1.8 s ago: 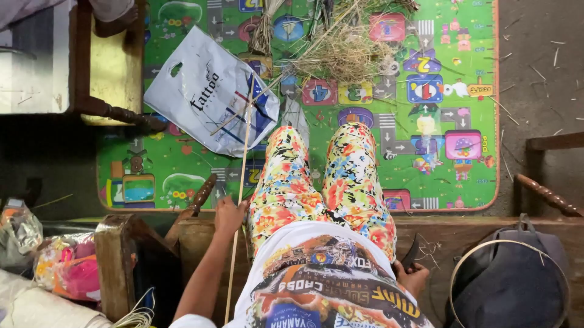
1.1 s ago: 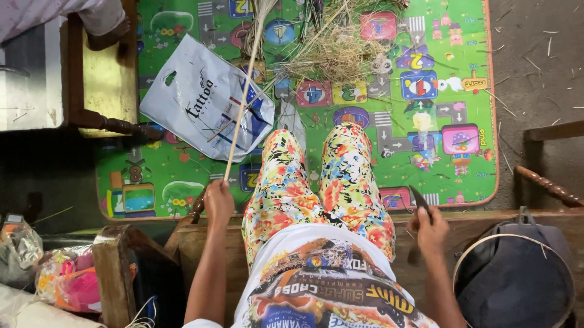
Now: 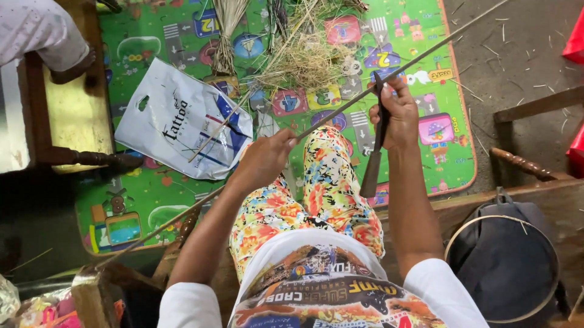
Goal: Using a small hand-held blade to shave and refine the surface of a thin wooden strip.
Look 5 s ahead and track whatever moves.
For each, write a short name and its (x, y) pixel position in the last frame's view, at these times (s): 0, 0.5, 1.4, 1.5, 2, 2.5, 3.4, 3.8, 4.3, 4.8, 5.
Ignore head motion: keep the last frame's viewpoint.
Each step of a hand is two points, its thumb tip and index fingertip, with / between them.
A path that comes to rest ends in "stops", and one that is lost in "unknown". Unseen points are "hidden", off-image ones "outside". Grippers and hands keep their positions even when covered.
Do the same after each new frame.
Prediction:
long thin wooden strip: (321, 123) (338, 117) (321, 149) (315, 152) (259, 177) (257, 143) (298, 140) (265, 162) (243, 176) (290, 135) (319, 123)
small dark knife: (379, 138) (355, 161) (406, 161) (418, 158) (487, 143) (377, 149) (368, 159) (399, 149) (472, 138) (346, 155) (387, 138)
left hand: (292, 144)/(297, 145) (313, 137)/(314, 134) (246, 183)/(255, 183) (230, 188)/(240, 188) (148, 225)/(157, 219) (250, 154)/(251, 153) (282, 147)/(290, 148) (235, 177)/(246, 173) (154, 216)/(165, 211) (289, 141)/(289, 139) (249, 158)/(252, 164)
right hand: (384, 90)/(388, 80) (339, 124)/(342, 107) (405, 122)/(412, 106) (421, 117)/(429, 101) (511, 89)/(514, 84) (370, 104)/(369, 87) (351, 121)/(353, 106) (391, 105)/(395, 92) (488, 80)/(496, 77) (337, 106)/(337, 97) (388, 88)/(385, 80)

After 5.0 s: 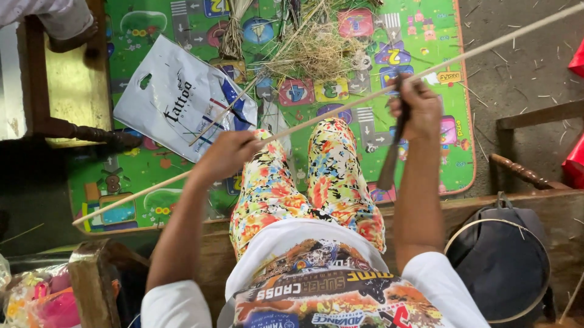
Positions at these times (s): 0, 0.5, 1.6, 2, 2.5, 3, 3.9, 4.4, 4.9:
long thin wooden strip: (333, 113) (365, 97) (344, 117) (346, 112) (319, 125) (288, 160) (261, 165) (295, 150) (259, 182)
small dark knife: (399, 134) (399, 135) (392, 140) (396, 139) (357, 158) (388, 143) (349, 161) (368, 151) (413, 133)
left hand: (259, 144)/(261, 150) (252, 148)/(250, 152) (260, 169)/(257, 174) (251, 165)/(245, 153) (304, 135)/(310, 131) (267, 173)/(269, 175) (307, 130)/(310, 131) (290, 156)/(288, 158) (239, 193)/(240, 194)
right hand: (405, 83)/(403, 75) (400, 85)/(400, 77) (391, 93)/(391, 85) (396, 91)/(398, 85) (342, 118)/(345, 105) (387, 96)/(387, 88) (331, 120)/(333, 107) (356, 111)/(359, 99) (418, 82)/(418, 77)

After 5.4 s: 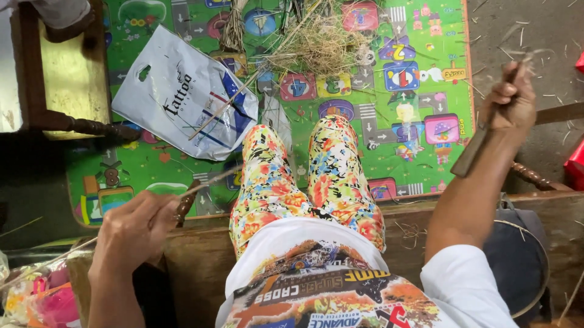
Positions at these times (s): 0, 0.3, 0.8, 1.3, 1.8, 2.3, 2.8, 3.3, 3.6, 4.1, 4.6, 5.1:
long thin wooden strip: (228, 172) (251, 151) (232, 168) (246, 163) (236, 171) (238, 160) (235, 161) (228, 163) (223, 160) (234, 164) (240, 158) (203, 152)
small dark knife: (488, 123) (443, 131) (405, 132) (381, 158) (454, 148) (415, 139) (351, 167) (398, 148) (447, 132) (359, 157) (412, 150) (423, 145)
left hand: (175, 205)/(174, 204) (214, 176)/(214, 180) (271, 150)/(276, 146) (287, 142)/(297, 148) (242, 168)/(255, 171) (247, 151)/(253, 164) (311, 128)/(310, 132) (284, 142)/(286, 146) (252, 146)/(251, 156) (311, 124)/(312, 133) (285, 140)/(290, 148) (251, 130)/(256, 127)
right hand: (521, 68)/(525, 62) (456, 78)/(448, 60) (417, 79)/(417, 72) (370, 121)/(375, 108) (462, 106)/(469, 96) (426, 90)/(426, 78) (333, 128)/(336, 113) (390, 102)/(395, 88) (459, 83)/(468, 74) (345, 119)/(350, 105) (407, 108)/(417, 95) (437, 91)/(442, 76)

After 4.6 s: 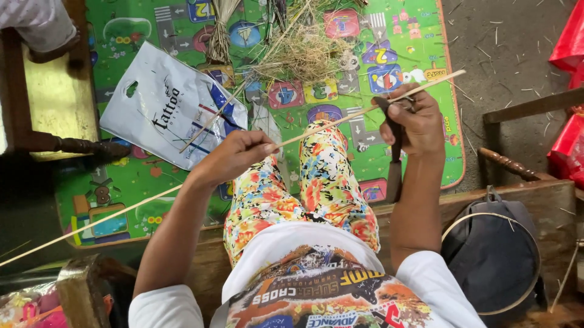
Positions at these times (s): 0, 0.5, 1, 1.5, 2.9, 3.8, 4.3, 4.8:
long thin wooden strip: (228, 167) (191, 163) (232, 181) (219, 200) (197, 217) (227, 168) (343, 149) (311, 160)
small dark knife: (396, 149) (406, 144) (346, 157) (385, 140) (376, 146) (408, 145) (405, 177) (466, 166)
left hand: (271, 146)/(277, 155) (238, 139)/(242, 136) (303, 130)/(302, 136) (259, 175)/(263, 176) (261, 178)/(256, 184) (298, 141)/(299, 151) (336, 149)/(337, 160) (287, 166)/(286, 177)
right hand: (388, 109)/(396, 96) (415, 92)/(418, 77) (331, 117)/(329, 103) (387, 92)/(384, 80) (372, 98)/(369, 92) (430, 99)/(432, 88) (402, 146)/(411, 131) (494, 134)/(495, 121)

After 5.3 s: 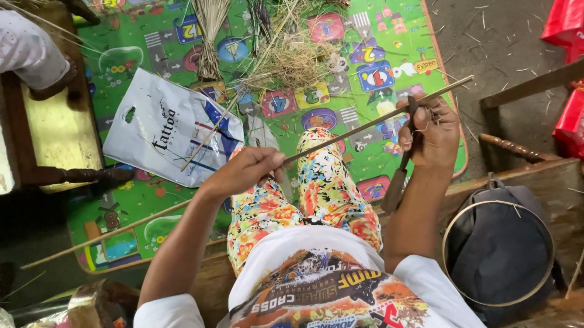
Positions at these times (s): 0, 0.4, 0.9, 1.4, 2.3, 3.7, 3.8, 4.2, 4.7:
long thin wooden strip: (255, 172) (271, 164) (233, 184) (214, 185) (216, 191) (210, 193) (216, 188) (204, 193) (220, 184)
small dark knife: (407, 155) (358, 178) (408, 165) (389, 165) (370, 173) (382, 169) (368, 167) (450, 134) (382, 163)
left hand: (282, 155)/(286, 170) (316, 143)/(317, 149) (293, 158)/(297, 163) (286, 150)/(290, 154) (286, 159)/(292, 159) (274, 162)/(279, 161) (282, 155)/(290, 155) (267, 166)/(270, 158) (301, 151)/(304, 153)
right hand: (417, 112)/(418, 100) (337, 143)/(339, 125) (409, 120)/(414, 105) (382, 123)/(390, 104) (355, 136)/(358, 118) (375, 123)/(376, 104) (356, 127)/(356, 113) (472, 82)/(477, 78) (379, 114)/(379, 106)

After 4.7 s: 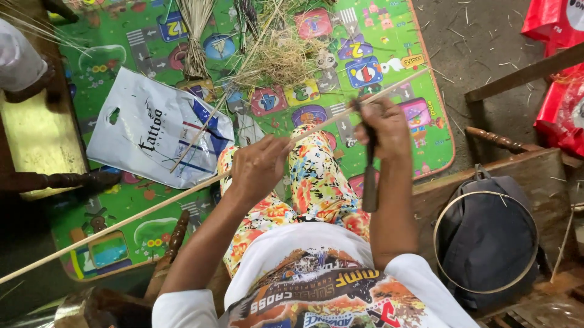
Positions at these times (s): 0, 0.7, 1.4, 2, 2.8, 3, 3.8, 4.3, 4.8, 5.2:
long thin wooden strip: (208, 182) (130, 97) (29, 57) (277, 104) (366, 109) (363, 107) (364, 103) (366, 102) (365, 105) (359, 113)
small dark knife: (370, 155) (379, 144) (376, 130) (326, 148) (366, 150) (370, 154) (349, 142) stops
left hand: (290, 146)/(292, 148) (136, 12)/(131, 26) (110, 59)/(128, 63) (256, 122)/(256, 121) (305, 175)/(308, 176) (313, 163)/(315, 162) (329, 150)/(327, 150) (342, 139)/(336, 137) (323, 153)/(326, 150) (313, 166)/(315, 167)
right hand: (366, 106)/(366, 98) (370, 137)/(372, 128) (362, 88)/(365, 93) (325, 107)/(317, 104) (363, 115)/(364, 115) (374, 120)/(371, 127) (346, 141)/(349, 135) (340, 142)/(348, 140) stops

